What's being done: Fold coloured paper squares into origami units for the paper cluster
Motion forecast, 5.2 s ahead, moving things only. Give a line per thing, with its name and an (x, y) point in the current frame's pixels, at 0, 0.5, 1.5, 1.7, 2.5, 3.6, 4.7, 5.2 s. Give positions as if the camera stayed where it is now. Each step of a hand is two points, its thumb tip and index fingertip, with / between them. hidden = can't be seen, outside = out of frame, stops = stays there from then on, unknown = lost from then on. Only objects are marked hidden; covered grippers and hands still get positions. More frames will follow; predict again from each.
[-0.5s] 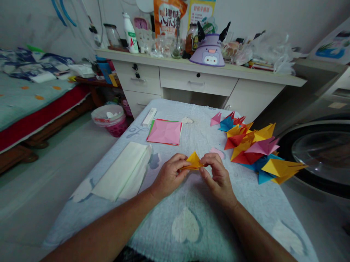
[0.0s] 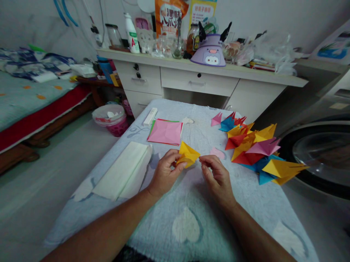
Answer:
yellow folded origami paper: (188, 155) (187, 154) (188, 155) (188, 155) (188, 157) (189, 165) (194, 174) (193, 169)
left hand: (185, 163)/(187, 161) (185, 162)/(187, 159) (186, 166)/(188, 164) (185, 167)/(188, 164) (186, 167)/(188, 165) (188, 171)/(186, 153) (196, 176)/(191, 179) (194, 173)/(190, 176)
right hand: (204, 166)/(199, 160) (202, 170)/(197, 159) (201, 171)/(198, 158) (200, 172)/(197, 160) (200, 172)/(197, 160) (194, 173)/(194, 168) (199, 166)/(199, 165) (200, 166)/(202, 170)

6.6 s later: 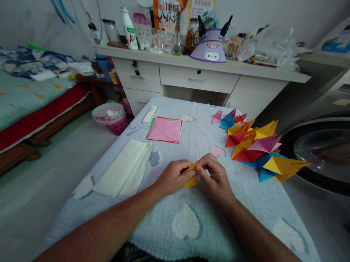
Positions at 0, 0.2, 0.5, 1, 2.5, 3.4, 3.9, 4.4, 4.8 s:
yellow folded origami paper: (191, 175) (190, 176) (190, 176) (189, 180) (192, 172) (191, 167) (192, 158) (192, 165) (192, 169)
left hand: (197, 172)/(191, 178) (197, 171)/(190, 179) (195, 171)/(189, 178) (196, 174)/(190, 180) (194, 172)/(192, 175) (188, 161)/(183, 149) (182, 157)/(182, 150) (184, 167)/(188, 168) (185, 171)/(191, 168)
right hand: (198, 167)/(197, 171) (197, 167)/(198, 170) (202, 163)/(199, 166) (195, 168)/(198, 172) (195, 166)/(197, 171) (197, 172)/(196, 161) (202, 165)/(197, 162) (197, 172)/(192, 172) (205, 174)/(192, 164)

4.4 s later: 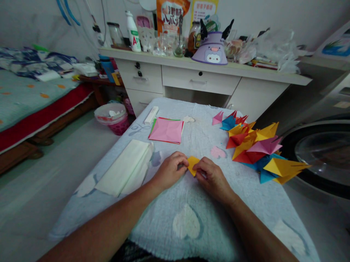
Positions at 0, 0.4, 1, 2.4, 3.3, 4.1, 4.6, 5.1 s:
left hand: (185, 167)/(189, 168) (186, 172)/(192, 168) (189, 165)/(192, 165) (190, 171)/(195, 168) (186, 169)/(194, 166) (187, 168)/(193, 159) stops
right hand: (198, 173)/(193, 172) (206, 175)/(193, 165) (199, 164)/(195, 165) (200, 164)/(199, 162) (199, 163)/(198, 158) (198, 163)/(193, 158) stops

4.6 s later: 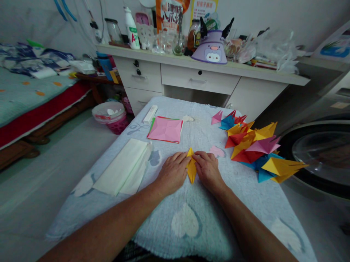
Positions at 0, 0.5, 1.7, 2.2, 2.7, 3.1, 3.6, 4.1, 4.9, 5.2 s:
right hand: (197, 163)/(191, 156) (197, 163)/(190, 156) (196, 157)/(189, 153) (196, 157)/(188, 151) (195, 157)/(187, 151) (194, 157)/(189, 152) (196, 155)/(191, 151) (197, 156)/(190, 150) (193, 157)/(189, 151) (193, 157)/(189, 151)

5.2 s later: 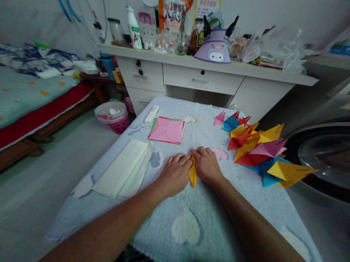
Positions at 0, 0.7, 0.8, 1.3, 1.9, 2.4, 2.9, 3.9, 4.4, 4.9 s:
right hand: (195, 158)/(190, 153) (198, 159)/(194, 153) (198, 159)/(194, 153) (197, 159)/(192, 154) (198, 158)/(192, 151) (199, 157)/(192, 148) (197, 159)/(189, 151) (200, 163)/(202, 165) (198, 164)/(200, 164) (197, 167)/(199, 157)

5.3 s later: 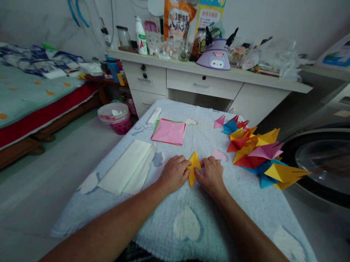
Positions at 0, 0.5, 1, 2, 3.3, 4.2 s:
yellow folded origami paper: (194, 169) (190, 168) (188, 164) (189, 169) stops
left hand: (188, 170)/(192, 166) (190, 161)/(193, 167) (188, 162)/(189, 160) (183, 164)/(188, 163) (186, 164)/(190, 162) (179, 168)/(192, 163)
right hand: (197, 168)/(200, 167) (194, 171)/(193, 165) (196, 166)/(198, 159) (199, 173)/(191, 165) stops

